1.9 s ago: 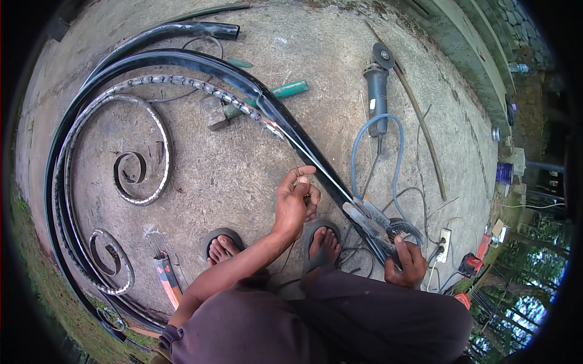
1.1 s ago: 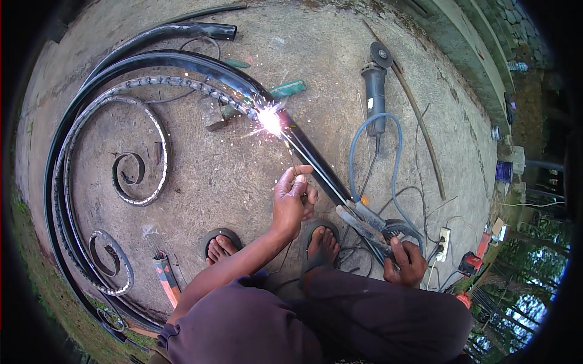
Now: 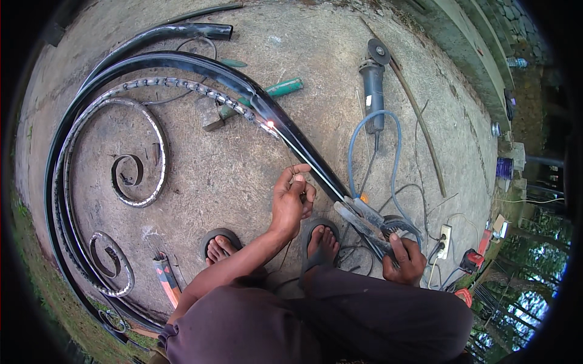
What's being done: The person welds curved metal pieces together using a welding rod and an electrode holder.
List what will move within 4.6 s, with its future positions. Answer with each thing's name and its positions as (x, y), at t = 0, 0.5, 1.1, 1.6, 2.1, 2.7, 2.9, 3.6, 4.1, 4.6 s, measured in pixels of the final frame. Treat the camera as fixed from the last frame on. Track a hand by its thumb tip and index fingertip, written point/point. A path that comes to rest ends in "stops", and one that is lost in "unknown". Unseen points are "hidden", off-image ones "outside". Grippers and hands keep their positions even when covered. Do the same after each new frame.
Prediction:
thin dark welding filler rod: (294, 166) (294, 166) (295, 165) (293, 165) (293, 165) (293, 166) (294, 166) (295, 167) (300, 179) (295, 172)
left hand: (302, 176)/(309, 168) (302, 176)/(308, 168) (300, 176)/(308, 168) (297, 175)/(308, 168) (297, 175)/(307, 168) (298, 176)/(306, 168) (299, 177)/(306, 169) (299, 176)/(308, 172) (306, 184)/(314, 180) (302, 179)/(310, 175)

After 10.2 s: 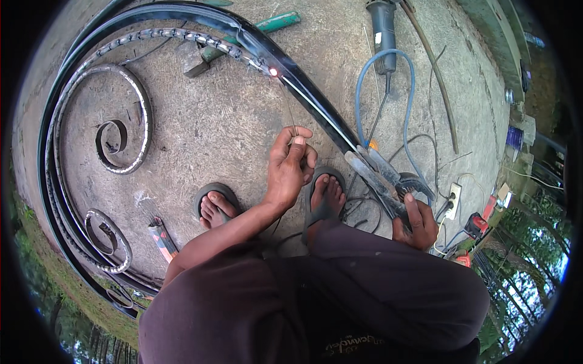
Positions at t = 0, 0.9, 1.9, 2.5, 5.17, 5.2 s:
black electrode holder with clamped electrode: (383, 182) (377, 184) (376, 186) (375, 182) (180, 80) (182, 79)
thin dark welding filler rod: (294, 126) (293, 122) (283, 121) (284, 122) (143, 337) (143, 334)
left hand: (302, 138)/(309, 134) (301, 133)/(308, 129) (290, 131)/(297, 126) (290, 132)/(298, 127) (156, 351)/(145, 345) (155, 345)/(145, 339)
right hand: (400, 216)/(405, 195) (400, 217)/(402, 195) (397, 217)/(400, 197) (399, 214)/(399, 195) (203, 123)/(201, 71) (204, 123)/(203, 71)

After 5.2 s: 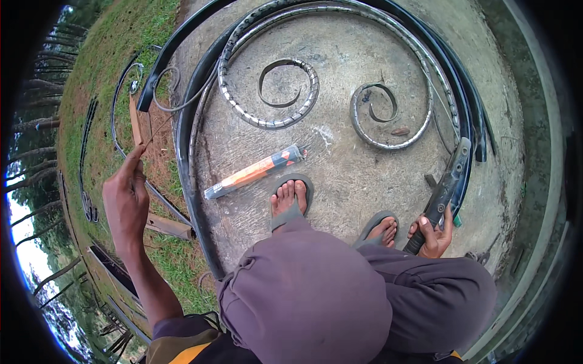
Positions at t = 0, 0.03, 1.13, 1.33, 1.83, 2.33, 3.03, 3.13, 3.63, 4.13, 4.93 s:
black electrode holder with clamped electrode: (444, 193) (445, 195) (429, 182) (427, 173) (398, 178) (386, 180) (383, 175) (375, 170) (353, 159) stops
thin dark welding filler rod: (148, 143) (152, 142) (167, 128) (123, 125) (221, 142) (222, 146) (222, 137) (217, 135) (214, 130) (219, 129) (219, 129)
left hand: (133, 167)/(135, 146) (141, 165)/(145, 145) (163, 139)/(166, 137) (118, 135)/(120, 130) (209, 158)/(213, 143) (214, 161)/(216, 147) (213, 151)/(216, 138) (210, 148)/(213, 134) (206, 142)/(209, 129) (210, 142)/(212, 130) (211, 143)/(213, 132)
right hand: (425, 218)/(444, 201) (426, 219)/(444, 202) (415, 221)/(442, 194) (407, 215)/(439, 185) (401, 215)/(416, 182) (401, 208)/(409, 176) (396, 203)/(403, 171) (388, 199)/(395, 164) (371, 190)/(376, 154) (367, 188)/(373, 156) (368, 192)/(372, 157)

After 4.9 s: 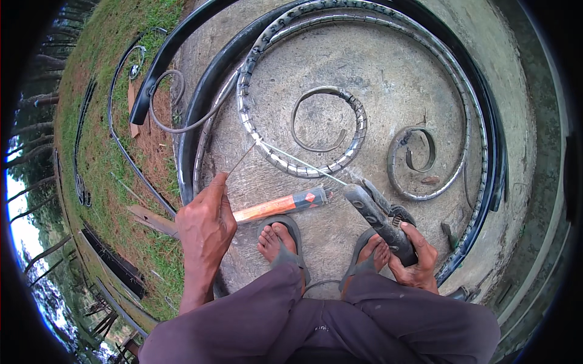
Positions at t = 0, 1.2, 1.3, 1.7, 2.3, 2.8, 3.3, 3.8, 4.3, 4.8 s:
black electrode holder with clamped electrode: (383, 219) (386, 221) (391, 227) (380, 222) (375, 227) (378, 225) (404, 236) (377, 224) (370, 221) (398, 237)
thin dark welding filler rod: (229, 174) (223, 177) (227, 174) (226, 172) (225, 176) (230, 171) (230, 176) (229, 180) (228, 179) (239, 197)
left hand: (220, 193)/(221, 177) (219, 193)/(219, 178) (222, 193)/(222, 178) (226, 189)/(226, 173) (219, 195)/(219, 177) (218, 195)/(217, 177) (225, 194)/(224, 175) (225, 198)/(225, 178) (224, 199)/(219, 177) (235, 214)/(240, 195)
right hand: (391, 251)/(404, 222) (395, 251)/(407, 227) (401, 249)/(414, 230) (394, 246)/(406, 226) (390, 251)/(402, 229) (390, 251)/(402, 228) (407, 258)/(424, 240) (393, 248)/(406, 226) (389, 251)/(400, 226) (406, 259)/(422, 238)

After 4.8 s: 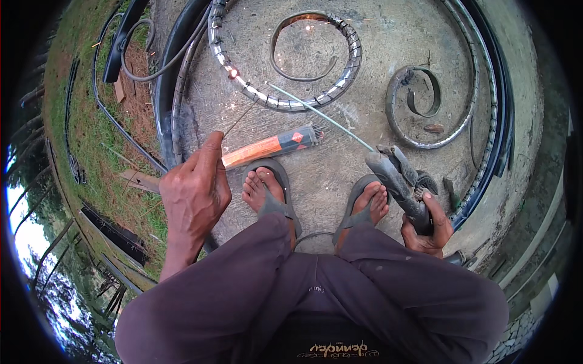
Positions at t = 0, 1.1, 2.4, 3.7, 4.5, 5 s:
black electrode holder with clamped electrode: (401, 188) (394, 194) (400, 174) (392, 191) (398, 195) (401, 193)
thin dark welding filler rod: (224, 134) (241, 135) (241, 135) (237, 142) (252, 136) (251, 135)
left hand: (220, 153)/(225, 131) (231, 161)/(235, 133) (232, 155)/(237, 136) (229, 161)/(236, 136) (242, 165)/(244, 133) (241, 163)/(245, 133)
right hand: (408, 214)/(427, 193) (408, 221)/(420, 199) (400, 225)/(414, 191) (406, 221)/(420, 197) (412, 223)/(424, 199) (411, 222)/(424, 198)

